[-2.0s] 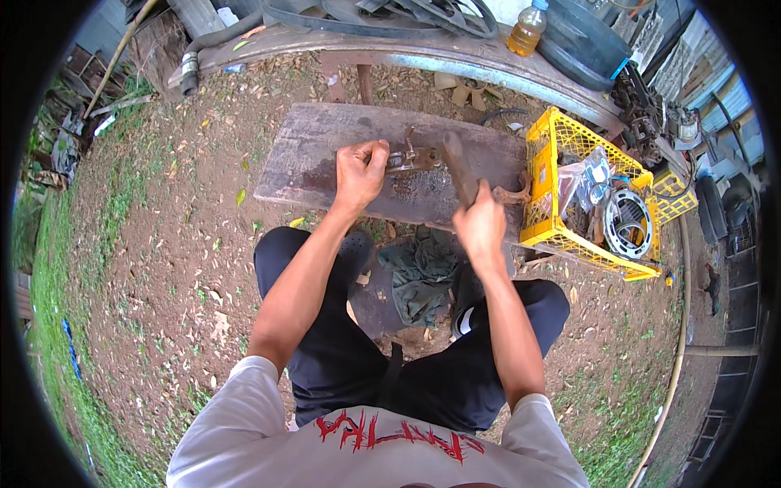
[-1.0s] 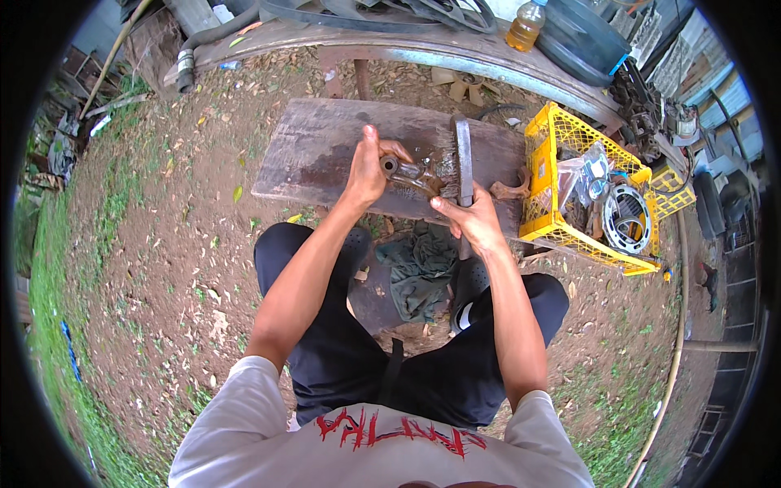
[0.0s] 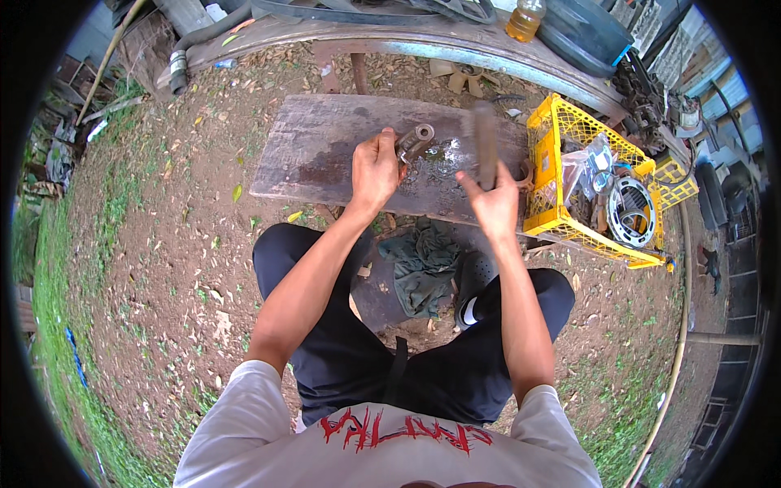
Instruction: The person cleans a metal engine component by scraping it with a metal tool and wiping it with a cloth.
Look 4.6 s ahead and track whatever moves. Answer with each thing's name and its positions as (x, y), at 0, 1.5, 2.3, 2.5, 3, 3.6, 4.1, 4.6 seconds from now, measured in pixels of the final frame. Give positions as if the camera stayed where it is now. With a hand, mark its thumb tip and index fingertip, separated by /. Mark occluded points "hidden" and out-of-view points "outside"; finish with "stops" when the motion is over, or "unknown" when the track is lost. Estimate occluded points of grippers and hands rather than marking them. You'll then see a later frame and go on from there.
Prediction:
curved metal bearing cap: (410, 143) (416, 154) (419, 157) (421, 158) (445, 186) (439, 178) (410, 152) (404, 147)
long wire brush: (487, 159) (463, 168) (474, 162) (468, 170) (485, 177) (497, 171) (459, 159) (448, 160)
left hand: (390, 129)/(401, 155) (398, 136)/(402, 157) (398, 143)/(401, 162) (399, 143)/(400, 160) (439, 174)/(423, 186) (407, 132)/(423, 164) (369, 123)/(400, 143) (359, 117)/(401, 133)
right hand: (459, 176)/(476, 169) (472, 185)/(479, 170) (475, 193)/(483, 175) (473, 192)/(479, 178) (454, 173)/(456, 178) (467, 162)/(465, 158) (459, 190)/(466, 173) (461, 189)/(469, 169)

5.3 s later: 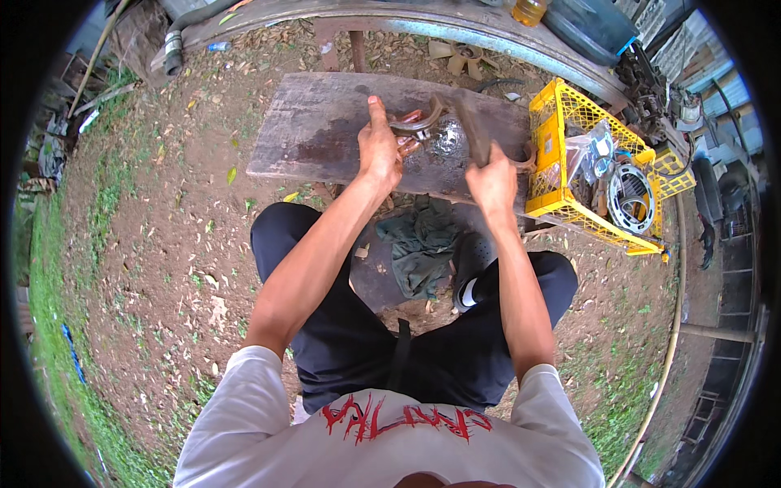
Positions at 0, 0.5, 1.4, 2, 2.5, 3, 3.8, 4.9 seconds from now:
curved metal bearing cap: (417, 124) (426, 134) (435, 141) (442, 141) (452, 149) (454, 148) (418, 126) (407, 109)
long wire brush: (473, 138) (473, 136) (486, 132) (505, 148) (518, 155) (518, 150) (452, 142) (490, 162)
left hand: (371, 98)/(406, 114) (380, 104)/(408, 122) (389, 104)/(414, 129) (426, 119)/(421, 127) (448, 171)/(431, 149) (412, 117)/(440, 139) (402, 123)/(423, 143) (391, 112)/(410, 133)
right hand: (474, 167)/(480, 146) (476, 165)/(482, 149) (476, 168)/(489, 150) (489, 157)/(499, 144) (480, 154)/(485, 146) (482, 146)/(490, 137) (475, 175)/(476, 163) (486, 170)/(507, 144)

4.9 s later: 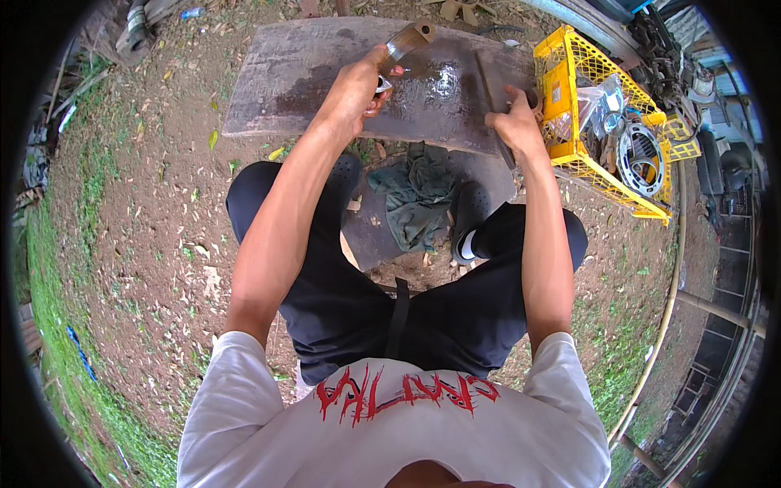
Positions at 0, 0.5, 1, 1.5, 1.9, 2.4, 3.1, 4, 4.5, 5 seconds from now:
curved metal bearing cap: (398, 48) (394, 51) (371, 81) (402, 90) (406, 103) (416, 102) hidden (430, 103) (492, 65) (483, 66)
long wire brush: (493, 107) (489, 85) stops
dark green cloth: (414, 195) (414, 195) (415, 196) (426, 205) (423, 211) (436, 180) (427, 103) (457, 133) (458, 133) (482, 119)
left hand: (379, 51)/(402, 74) (383, 63)/(400, 82) (396, 74)/(396, 89) (413, 90)/(404, 102) (425, 102)/(412, 111) (407, 79)/(424, 103) (423, 93)/(440, 94) (413, 59)/(427, 95) (367, 53)/(434, 63) (475, 113)/(452, 128)
right hand: (489, 115)/(511, 89) (404, 166)/(405, 160) (408, 238)/(411, 228) (391, 198)/(385, 190) (403, 194)/(414, 185) (463, 142)/(475, 142) (422, 118)/(423, 88) (452, 93)/(461, 73) (530, 82)/(492, 85) (527, 81)/(495, 91)

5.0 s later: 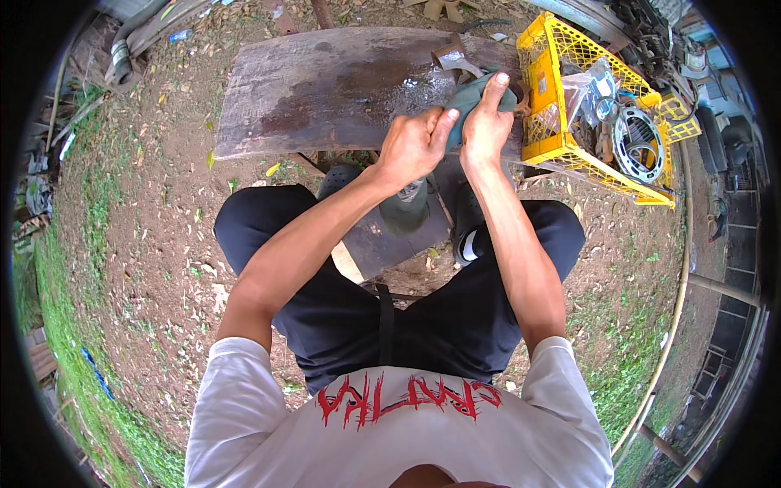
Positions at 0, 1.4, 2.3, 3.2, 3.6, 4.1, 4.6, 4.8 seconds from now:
curved metal bearing cap: (459, 66) (451, 92) (432, 131) (410, 124) (410, 106) (396, 101) (405, 92) (405, 90)
dark green cloth: (458, 122) (450, 150) (440, 170) (426, 150) (439, 145) (422, 140) (446, 135) (446, 130)
left hand: (455, 115)/(434, 132) (392, 68)/(409, 85) (428, 109)/(413, 138) (404, 100)/(385, 120) (379, 79)/(370, 102) (381, 83)/(380, 100) (372, 71)/(373, 98) (374, 69)/(374, 94)
right hand: (506, 76)/(475, 90) (488, 87)/(467, 99) (452, 94)/(433, 114) (435, 101)/(425, 106) (523, 74)/(487, 69) (415, 122)/(425, 105) (498, 75)/(494, 83) (512, 87)/(487, 74)

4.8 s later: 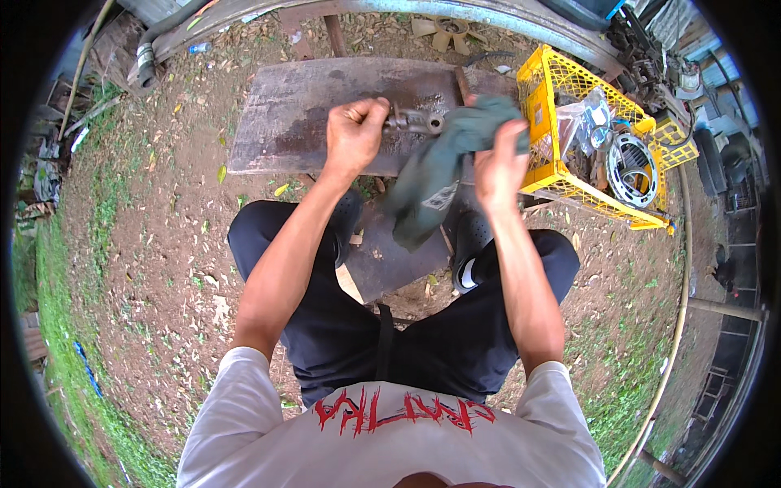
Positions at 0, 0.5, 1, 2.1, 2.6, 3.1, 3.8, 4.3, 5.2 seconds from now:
curved metal bearing cap: (410, 121) (424, 168) (424, 118) (402, 163) (406, 167) (408, 148) (424, 147) (425, 174) (427, 139)
dark green cloth: (445, 159) (428, 194) (424, 190) (417, 164) (417, 144) (425, 175) (438, 186) (439, 196) (430, 190)
left hand: (383, 100)/(381, 123) (415, 138)/(393, 146) (400, 98)/(410, 122) (400, 121)/(411, 132) (399, 121)/(415, 123) (399, 111)/(413, 118) (421, 111)/(434, 140) (439, 162)/(438, 148) (415, 151)/(431, 123)
right hand: (506, 119)/(484, 107) (455, 120)/(437, 134) (433, 127)/(437, 133) (430, 142)/(436, 125) (428, 160)/(412, 126) (447, 141)/(427, 109) (446, 123)/(457, 122) (452, 116)/(460, 127) (448, 108)/(455, 101)

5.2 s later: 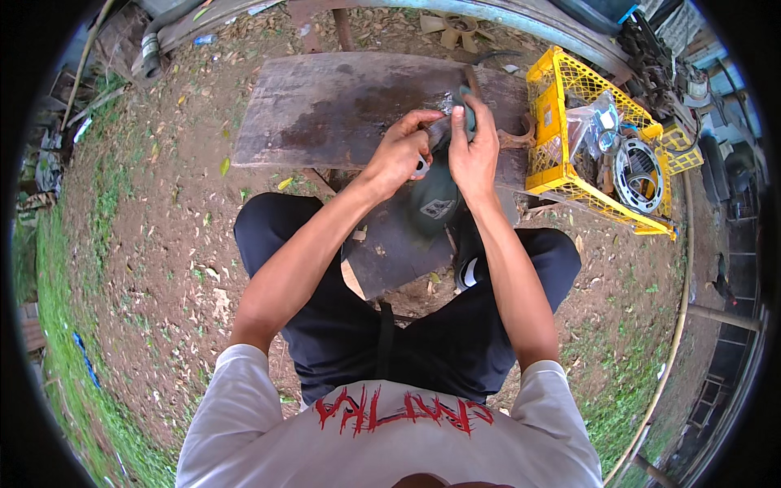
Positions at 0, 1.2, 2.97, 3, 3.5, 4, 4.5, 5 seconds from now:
curved metal bearing cap: (436, 137) (432, 130) (460, 129) (458, 126) (457, 135) (461, 132) (453, 134) (425, 135)
dark green cloth: (438, 189) (466, 167) (442, 159) (442, 159) (428, 190) (432, 185) (468, 175) (441, 200)
left hand: (423, 148)/(440, 121) (409, 120)/(431, 114) (423, 144)/(439, 106) (424, 145)/(439, 107) (426, 153)/(409, 85) (426, 119)/(414, 87) (435, 127)/(425, 85) (401, 87)/(412, 89)
right hand: (458, 106)/(465, 99) (527, 114)/(514, 110) (446, 173)/(435, 123) (445, 175)/(437, 123) (439, 167)/(434, 110) (449, 173)/(445, 115) (484, 133)/(503, 92) (442, 135)/(442, 153)

